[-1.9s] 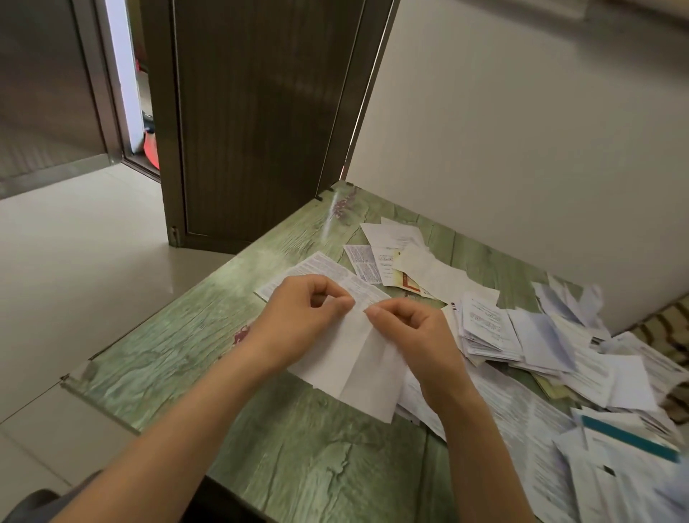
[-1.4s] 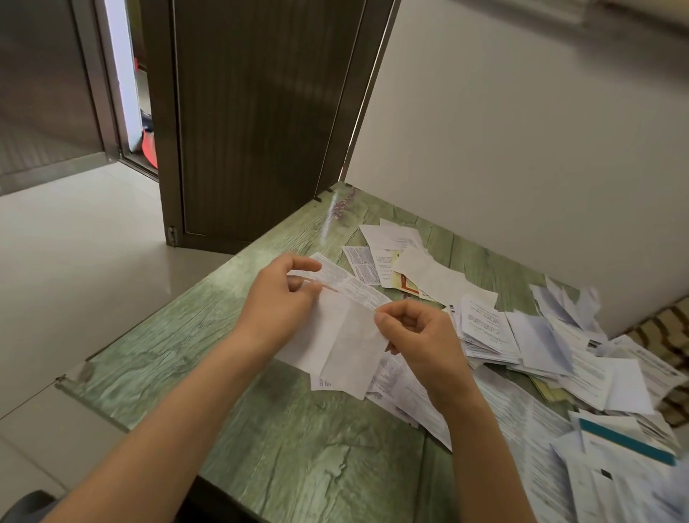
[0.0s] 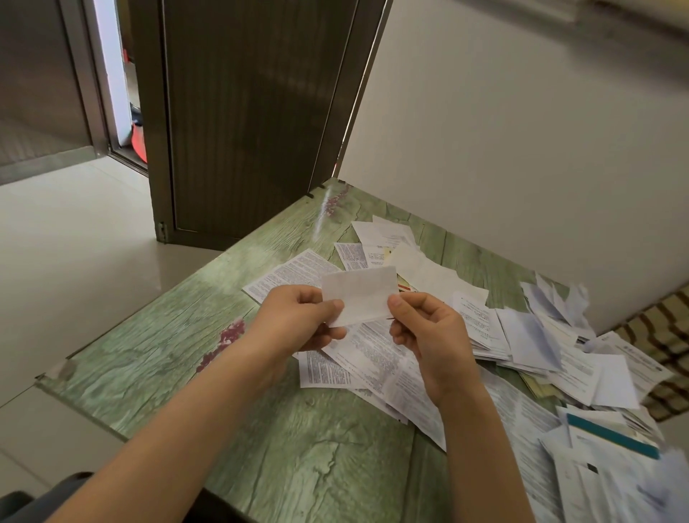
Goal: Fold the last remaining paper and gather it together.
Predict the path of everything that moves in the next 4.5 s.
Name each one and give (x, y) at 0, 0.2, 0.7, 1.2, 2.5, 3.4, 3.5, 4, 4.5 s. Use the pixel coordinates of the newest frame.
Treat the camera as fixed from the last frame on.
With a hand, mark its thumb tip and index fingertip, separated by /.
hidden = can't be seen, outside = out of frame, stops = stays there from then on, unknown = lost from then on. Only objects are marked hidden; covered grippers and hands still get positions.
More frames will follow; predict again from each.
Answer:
plain white paper: (360, 295) (360, 293) (364, 301) (361, 283) (348, 364) (335, 357) (338, 353) (329, 332) (295, 318)
left hand: (343, 303)/(341, 308) (350, 301)/(344, 313) (348, 307)/(350, 312) (356, 290)/(351, 297) (370, 325)/(353, 316) (330, 300)/(326, 313) (340, 302)/(331, 317) (327, 281)/(325, 294) (288, 268)/(282, 283)
right hand: (386, 300)/(387, 299) (386, 298)/(386, 293) (384, 303)/(377, 306) (373, 305)/(371, 300) (351, 340)/(360, 344) (337, 343)/(352, 349) (345, 339)/(355, 345) (356, 319)/(360, 331) (361, 306)/(351, 308)

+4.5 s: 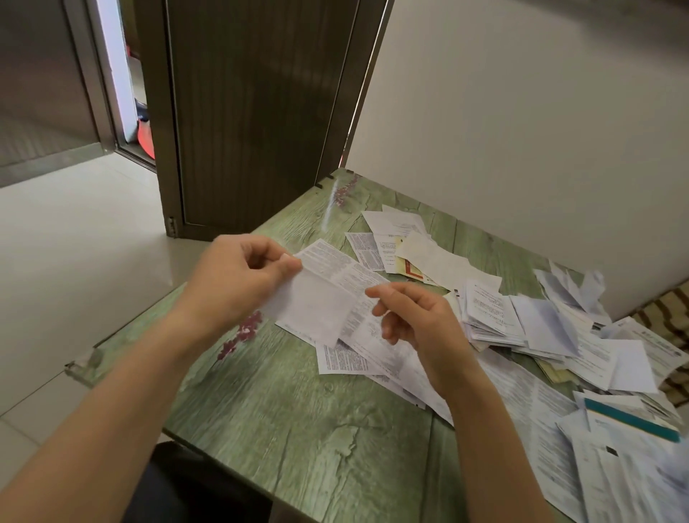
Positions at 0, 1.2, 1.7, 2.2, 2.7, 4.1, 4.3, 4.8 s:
plain white paper: (312, 307) (465, 302) (472, 307) stops
bunch of white slips and red-bordered leaflet: (444, 264) (444, 264) (444, 264) (444, 264) (442, 271) (320, 272) (317, 284) (353, 301)
left hand: (303, 257)/(298, 273) (342, 280)/(357, 278) (331, 265)/(346, 259) (359, 295)/(371, 294) (384, 319)/(385, 293) (285, 235)/(337, 264) (301, 269)/(314, 275) (324, 270)/(335, 275)
right hand: (377, 294)/(366, 296) (481, 298)/(480, 294) (388, 268)/(388, 264) (383, 268)/(385, 258) (386, 267)/(399, 255) (343, 284)/(349, 251) (357, 314)/(332, 286) (381, 278)/(384, 265)

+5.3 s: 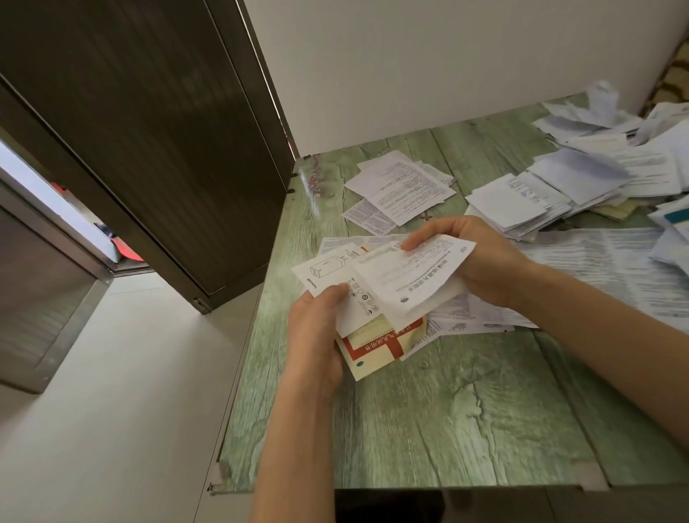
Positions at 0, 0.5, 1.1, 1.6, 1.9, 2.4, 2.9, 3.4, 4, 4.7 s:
bunch of white slips and red-bordered leaflet: (382, 293) (372, 294) (377, 286) (361, 267) (383, 285) (385, 291) (385, 272) (380, 271) (368, 263) (373, 267)
left hand: (350, 286)/(352, 273) (346, 280)/(347, 268) (385, 262)/(380, 256) (348, 257)/(352, 256) (368, 263)/(372, 266) (374, 263)/(361, 260) (368, 277)/(338, 241) (367, 266)/(371, 262) (357, 277)/(339, 238) (343, 271)/(348, 263)
right hand: (409, 251)/(402, 252) (404, 262)/(391, 241) (389, 242)/(384, 249) (418, 231)/(399, 194) (412, 224)/(398, 248) (398, 269)/(413, 270) (404, 247)/(404, 259) (398, 226)/(407, 186) (424, 203)/(434, 181) (390, 262)/(381, 264)

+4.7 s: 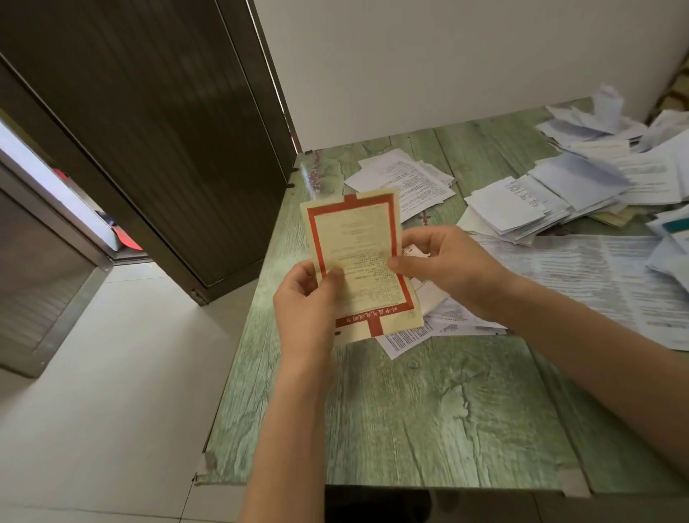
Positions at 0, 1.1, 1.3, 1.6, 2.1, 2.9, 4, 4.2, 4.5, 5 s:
bunch of white slips and red-bordered leaflet: (363, 264) (369, 276) (381, 278) (379, 275) (390, 267) (372, 266) (398, 279) (402, 264) (429, 218) (500, 208)
left hand: (337, 268)/(342, 260) (325, 262)/(337, 267) (353, 259)/(375, 271) (352, 264)/(371, 263) (355, 266)/(376, 259) (363, 271)/(363, 258) (373, 258)/(396, 266) (384, 261)/(393, 264) (389, 272)/(388, 264) (383, 273)/(386, 260)
right hand: (384, 260)/(376, 262) (384, 256)/(374, 263) (366, 268)/(379, 272) (383, 254)/(377, 253) (393, 242)/(392, 229) (388, 244)/(371, 224) (391, 251)/(385, 249) (409, 243)/(414, 241) (445, 198)/(447, 196) (524, 210)/(532, 206)

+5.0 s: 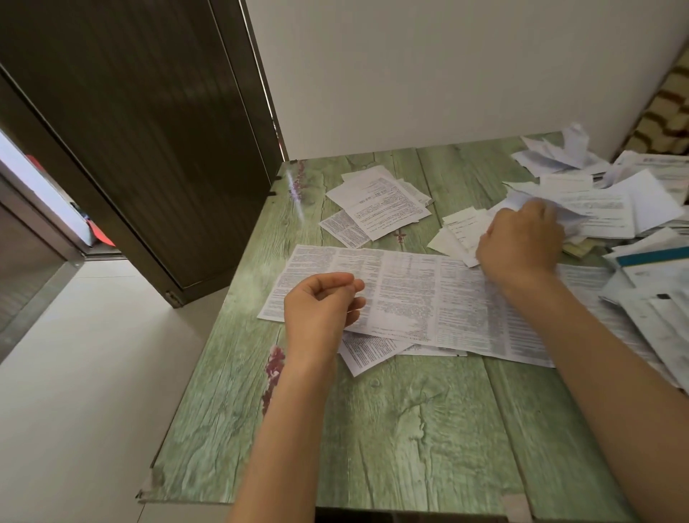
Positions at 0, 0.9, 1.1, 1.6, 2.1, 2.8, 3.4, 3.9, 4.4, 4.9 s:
white printed sheet: (378, 205) (378, 205) (378, 205) (374, 198) (299, 228) (366, 293) (380, 325) (365, 284) (380, 300) (367, 303)
left hand: (353, 288)/(356, 277) (339, 292)/(345, 279) (337, 292)/(343, 278) (334, 285)/(340, 271) (310, 240)/(311, 234) (301, 252)/(336, 261) (353, 276)/(357, 277) (324, 293)/(339, 269) (360, 287)/(380, 298) (364, 307)/(366, 300)
right hand: (493, 235)/(501, 231) (465, 192)/(451, 189) (367, 260)/(357, 239) (360, 224)/(374, 206) (354, 236)/(339, 237) (385, 277)/(369, 275) (368, 286)/(357, 252) (387, 265)/(380, 251) (388, 262)/(380, 263) (365, 289)/(365, 281)

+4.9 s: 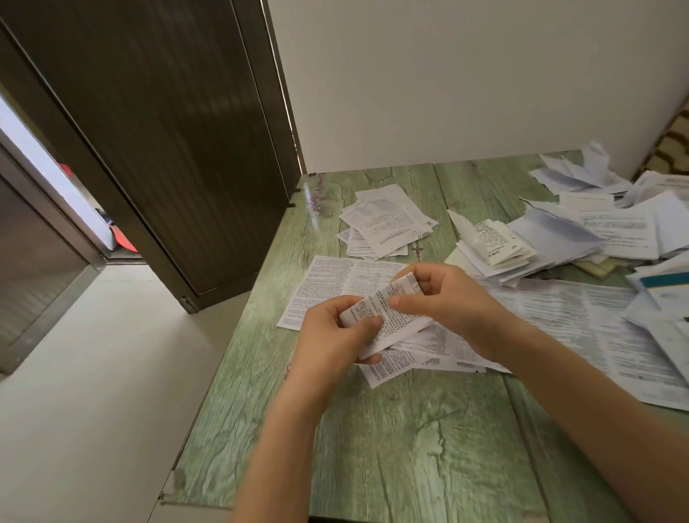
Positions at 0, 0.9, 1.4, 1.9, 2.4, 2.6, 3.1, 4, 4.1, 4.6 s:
bunch of white slips and red-bordered leaflet: (491, 240) (491, 240) (491, 240) (491, 240) (483, 230) (478, 215) (431, 204) hidden hidden hidden
white printed sheet: (386, 316) (415, 255) (496, 250) (493, 248) (488, 266) (481, 255) (427, 247) (385, 286) (389, 292) (391, 294)
stack of folded papers: (500, 269) (500, 269) (500, 269) (500, 269) (563, 242) (578, 224) (510, 214) (405, 292) (407, 298) (401, 301)
small folded white slip: hidden hidden hidden hidden hidden hidden (486, 269) (486, 269) (486, 269) (449, 262)
left hand: (383, 320)/(386, 313) (344, 296)/(361, 298) (369, 299)/(387, 300) (469, 262)/(458, 261) (488, 255)/(478, 253) (479, 248)/(479, 237) (427, 251)/(424, 234) (383, 278)/(370, 270) (384, 281)/(373, 273) (383, 285)/(374, 278)
right hand: (384, 301)/(384, 294) (435, 251)/(433, 253) (520, 251)/(521, 260) (509, 249)/(522, 243) (491, 251)/(502, 258) (488, 234)/(501, 226) (431, 238)/(430, 221) (391, 276)/(385, 258) (397, 271)/(391, 263) (475, 263)/(461, 256)

